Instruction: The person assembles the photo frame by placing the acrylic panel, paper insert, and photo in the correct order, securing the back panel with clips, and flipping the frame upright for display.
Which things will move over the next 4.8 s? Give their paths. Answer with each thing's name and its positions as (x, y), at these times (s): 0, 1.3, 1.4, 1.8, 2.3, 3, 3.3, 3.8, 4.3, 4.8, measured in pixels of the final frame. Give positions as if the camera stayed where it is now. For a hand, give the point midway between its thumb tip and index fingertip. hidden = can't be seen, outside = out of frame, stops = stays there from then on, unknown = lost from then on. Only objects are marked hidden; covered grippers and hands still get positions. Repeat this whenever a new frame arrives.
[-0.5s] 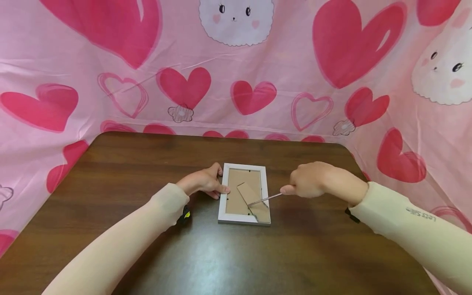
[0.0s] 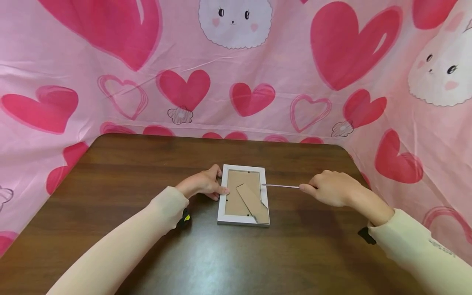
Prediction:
black and yellow screwdriver: (308, 188) (306, 199) (306, 199) (306, 199) (305, 197) (303, 196) (302, 195) stops
right hand: (305, 195) (305, 207) (307, 206) (306, 206) (304, 204) (303, 203) (302, 203) (300, 203) stops

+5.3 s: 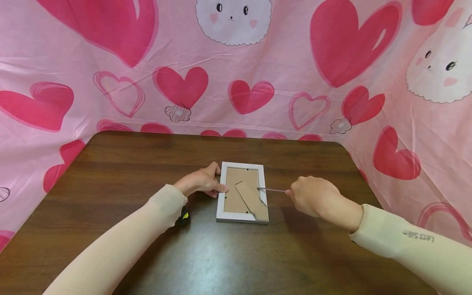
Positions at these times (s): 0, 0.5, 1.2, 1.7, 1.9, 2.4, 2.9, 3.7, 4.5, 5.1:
black and yellow screwdriver: (296, 193) (296, 195) (296, 199) (298, 190) (300, 183) (304, 170) (305, 168) (302, 162) stops
right hand: (296, 199) (294, 201) (294, 206) (298, 198) (299, 190) (303, 174) (305, 169) (304, 163) (302, 158) (281, 163)

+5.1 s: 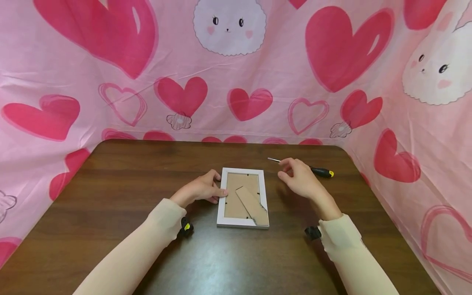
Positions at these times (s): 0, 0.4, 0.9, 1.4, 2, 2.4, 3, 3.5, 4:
gray photo frame: (243, 197) (243, 197) (243, 197) (243, 197) (243, 191) (242, 189) (237, 184) (230, 177) (226, 174)
left hand: (223, 188) (220, 188) (220, 192) (224, 195) (224, 186) (228, 188) (223, 180) (218, 172) (218, 171)
right hand: (281, 169) (272, 178) (260, 191) (258, 196) (258, 192) (257, 189) (259, 186) (263, 173) (258, 160)

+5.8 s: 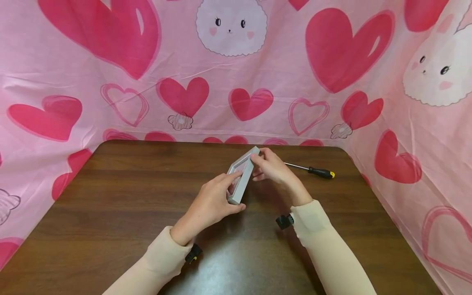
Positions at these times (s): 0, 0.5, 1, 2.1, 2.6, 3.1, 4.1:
gray photo frame: (241, 175) (243, 178) (242, 182) (240, 188) (240, 188) (240, 188) (236, 185)
left hand: (244, 190) (248, 197) (249, 202) (223, 199) (221, 201) (222, 200) (218, 196)
right hand: (252, 154) (255, 157) (259, 160) (262, 166) (260, 170) (258, 171) (252, 167)

